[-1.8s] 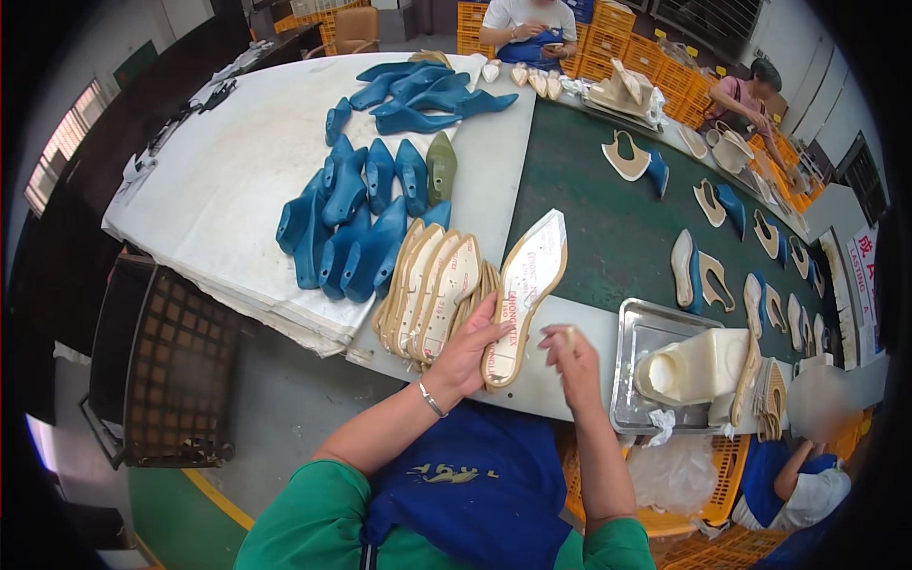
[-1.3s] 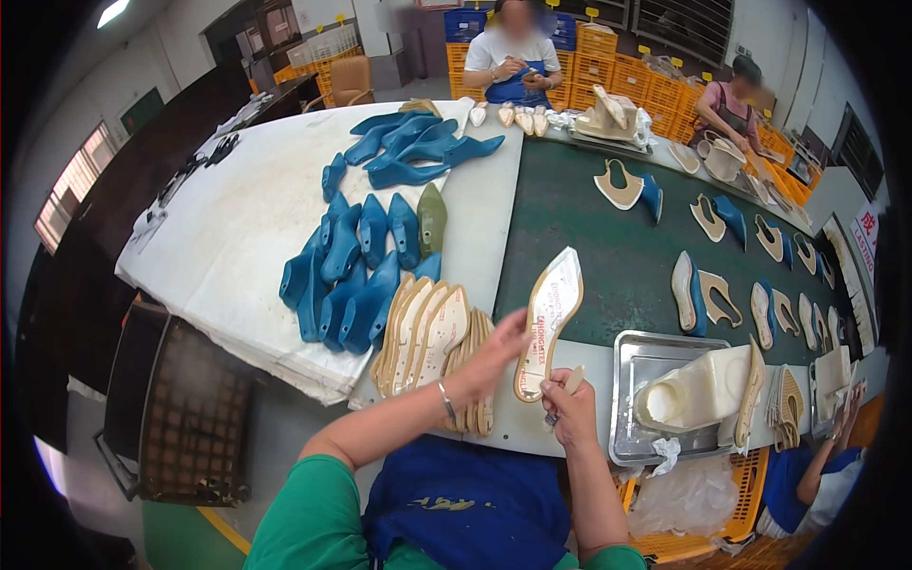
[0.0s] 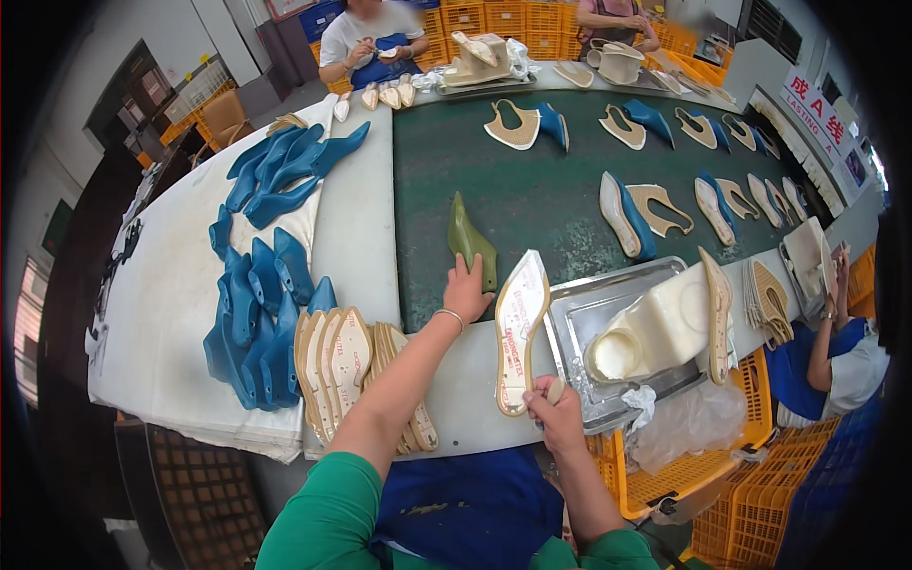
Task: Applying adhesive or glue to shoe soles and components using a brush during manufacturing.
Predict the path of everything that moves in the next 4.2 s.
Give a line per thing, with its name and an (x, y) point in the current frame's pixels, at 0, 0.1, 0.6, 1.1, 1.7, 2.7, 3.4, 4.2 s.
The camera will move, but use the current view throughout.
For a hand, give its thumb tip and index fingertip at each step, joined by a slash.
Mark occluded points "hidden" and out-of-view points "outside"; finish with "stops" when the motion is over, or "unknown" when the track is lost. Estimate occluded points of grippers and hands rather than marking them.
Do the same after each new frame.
wooden-handled glue brush: (551, 398) (551, 386) (480, 266) (489, 272) (641, 351) (599, 380) (502, 407) (532, 366)
white insole with tan edge: (520, 328) (518, 320) (431, 259) (408, 321) stops
olive green shoe last: (470, 242) (472, 243) (453, 282) stops
white insole with tan edge: (349, 363) (349, 363) (349, 363) (349, 363) (368, 354) (456, 408) (459, 416) (455, 416)
left hand: (487, 296)/(475, 255) (490, 296)/(475, 254) (366, 379)/(360, 351) (320, 408)/(315, 400) (369, 405)/(350, 386) (443, 437)/(450, 407) (442, 448)/(453, 418) (436, 450)/(449, 419)
right hand: (525, 393)/(528, 389) (523, 381)/(525, 379) (484, 276)/(489, 274) (484, 286)/(498, 283) (641, 342)/(641, 343) (611, 374)/(602, 372) (491, 401)/(493, 398) (516, 361)/(520, 362)

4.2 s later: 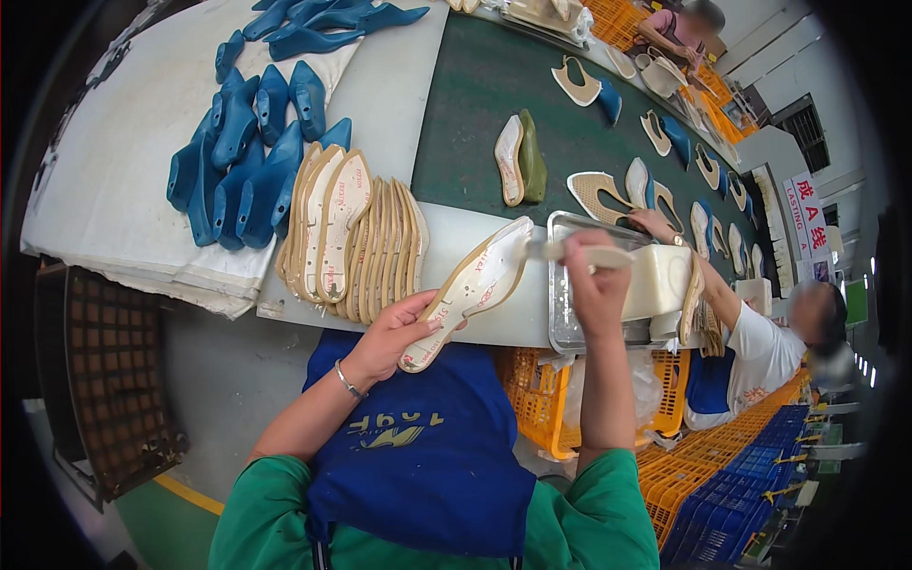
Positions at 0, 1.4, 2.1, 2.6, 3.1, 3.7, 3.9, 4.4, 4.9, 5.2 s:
wooden-handled glue brush: (579, 254) (498, 314) (520, 260) (505, 266) (517, 258) (543, 250) (600, 208) (587, 214) (586, 206) (586, 238)
white insole with tan edge: (470, 289) (455, 288) (457, 285) (454, 283) (459, 282) (460, 283) (466, 287) (473, 295) (471, 291) (461, 266)
left hand: (440, 323)/(455, 294) (439, 311)/(452, 283) (445, 316)/(455, 283) (443, 314)/(450, 279) (442, 317)/(450, 283) (436, 317)/(448, 286) (437, 321)/(451, 288) (441, 327)/(456, 296) (439, 328)/(454, 297) (438, 303)/(448, 269)
right hand: (567, 245)/(566, 248) (498, 300)/(501, 303) (517, 254)/(516, 259) (480, 260)/(493, 265) (499, 249)/(507, 252) (537, 234)/(541, 242) (581, 198)/(580, 205) (578, 203)/(577, 208) (575, 201)/(573, 211) (600, 220)/(583, 233)

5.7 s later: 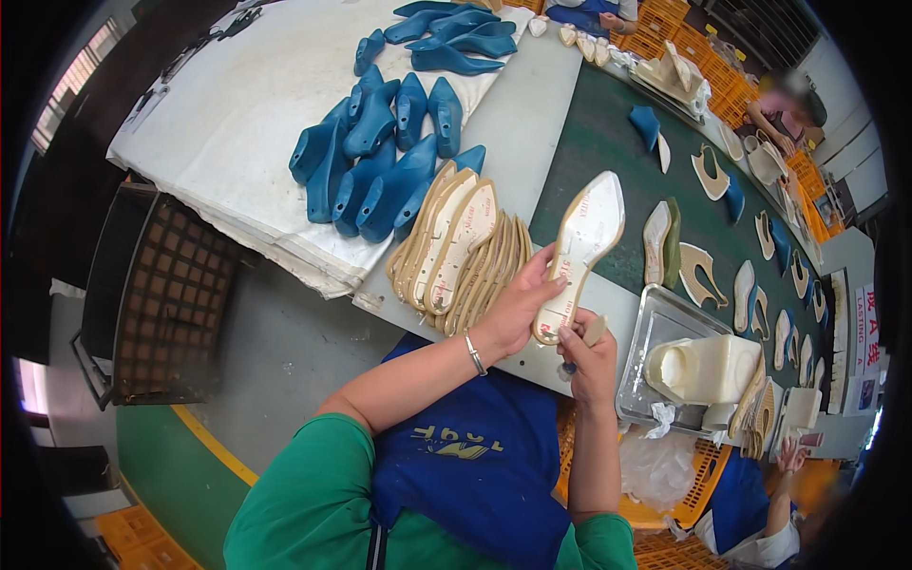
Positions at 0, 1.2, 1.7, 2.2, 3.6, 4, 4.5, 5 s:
wooden-handled glue brush: (586, 342) (615, 395) (609, 393) (601, 387) (552, 199) (580, 271) outside outside
white insole with tan edge: (579, 254) (639, 317) (634, 317) (621, 318) (563, 176) (591, 201) stops
blue shoe last: (469, 160) (529, 144) (580, 189) (564, 191) (600, 210) stops
left hand: (563, 279)/(565, 249) (510, 162)/(502, 138) (557, 213)/(580, 193) (537, 210)/(533, 195) (374, 242)/(385, 248) (373, 241)/(385, 248) (370, 227)/(384, 234) (364, 217)/(376, 224)
right hand: (564, 329)/(563, 311) (602, 379)/(605, 367) (594, 378)/(595, 368) (585, 372)/(585, 363) (555, 214)/(564, 207) (571, 265)/(576, 265) outside unknown

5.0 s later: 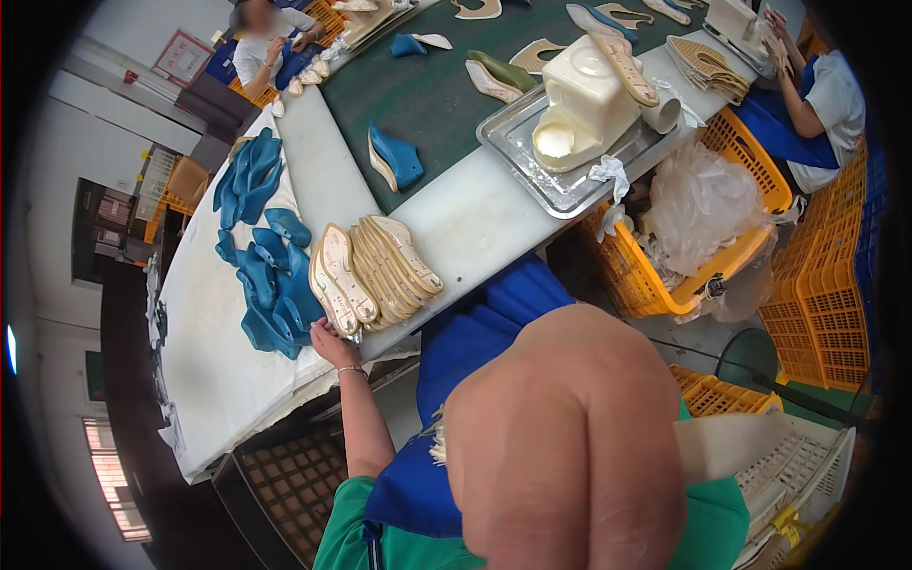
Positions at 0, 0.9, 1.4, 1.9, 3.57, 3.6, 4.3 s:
wooden-handled glue brush: (698, 445) (580, 452) (497, 242) (588, 150) (474, 179) (463, 186) (436, 184)
white insole with tan edge: (345, 271) (345, 271) (345, 271) (342, 256) (425, 232) (428, 233) (435, 242)
left hand: (312, 324)/(325, 319) (319, 318)/(328, 315) (329, 305)/(327, 306) (364, 290)/(339, 281) (424, 269)/(421, 242) (425, 270)/(423, 243) (426, 283)/(429, 255)
right hand: (794, 456)/outside (632, 523)/(506, 560) (499, 196)/(490, 231) (579, 150)/(580, 148) (478, 171)/(474, 169) (464, 183)/(460, 179) (430, 190)/(428, 186)

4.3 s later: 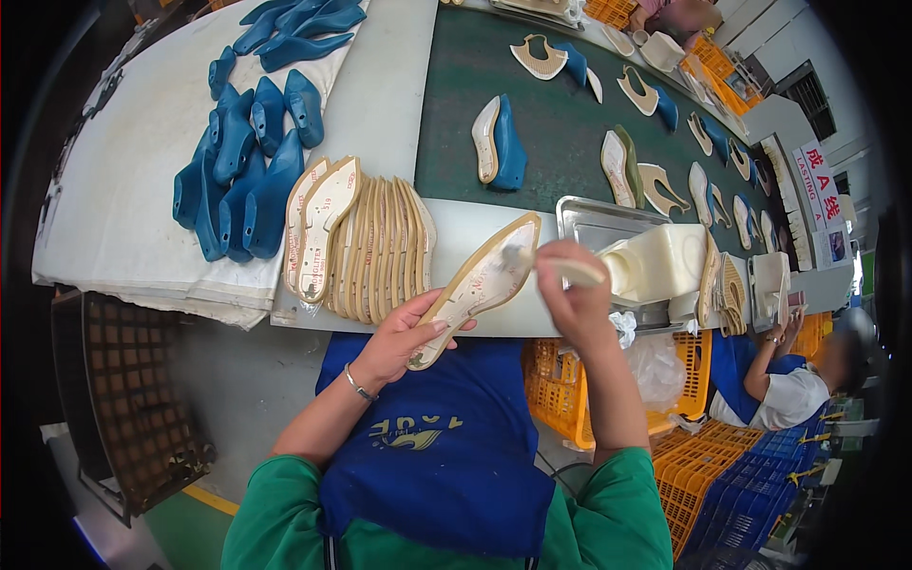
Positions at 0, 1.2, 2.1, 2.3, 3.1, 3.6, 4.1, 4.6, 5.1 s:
wooden-handled glue brush: (553, 264) (606, 241) (544, 261) (495, 311) (496, 293) (545, 199) (572, 189) (611, 277) (618, 297)
white insole with tan edge: (477, 286) (468, 290) (458, 284) (457, 286) (455, 282) (469, 282) (469, 280) (457, 278) (468, 316)
left hand: (444, 323)/(457, 289) (428, 328)/(444, 293) (436, 313)/(446, 279) (440, 311)/(449, 278) (444, 314)/(446, 277) (446, 320)/(452, 282) (436, 325)/(444, 284) (441, 300)/(441, 273) (399, 282)/(375, 233)
right hand: (541, 262)/(543, 256) (600, 234)/(594, 237) (530, 265)/(531, 262) (489, 302)/(492, 299) (482, 286)/(488, 286) (539, 193)/(542, 202) (565, 182)/(563, 190) (619, 271)/(610, 269) (624, 294)/(618, 293)

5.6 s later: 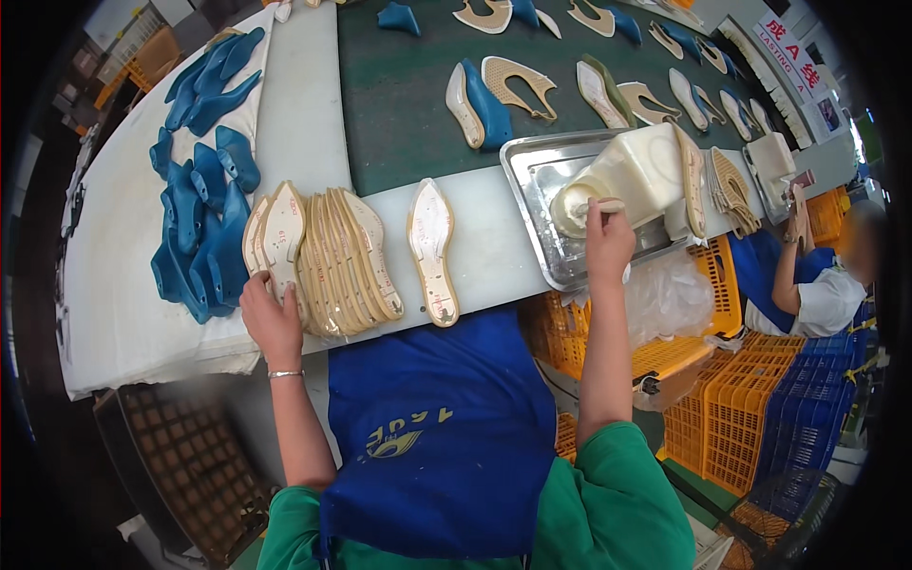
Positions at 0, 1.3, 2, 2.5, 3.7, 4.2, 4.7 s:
wooden-handled glue brush: (598, 207) (463, 191) (447, 238) (447, 234) (418, 233) (405, 247) (426, 245)
white insole with tan edge: (284, 245) (404, 276) (395, 279) stops
left hand: (286, 288)/(266, 273) (386, 327)/(393, 290) (374, 331)/(384, 296) (376, 328)/(387, 292) (384, 318)/(390, 283) stops
right hand: (595, 202)/(599, 207) (453, 196)/(453, 191) (437, 234)/(437, 227) (440, 225)/(440, 226) (409, 241)/(411, 234) (383, 261)/(391, 252) (410, 239)/(418, 239)

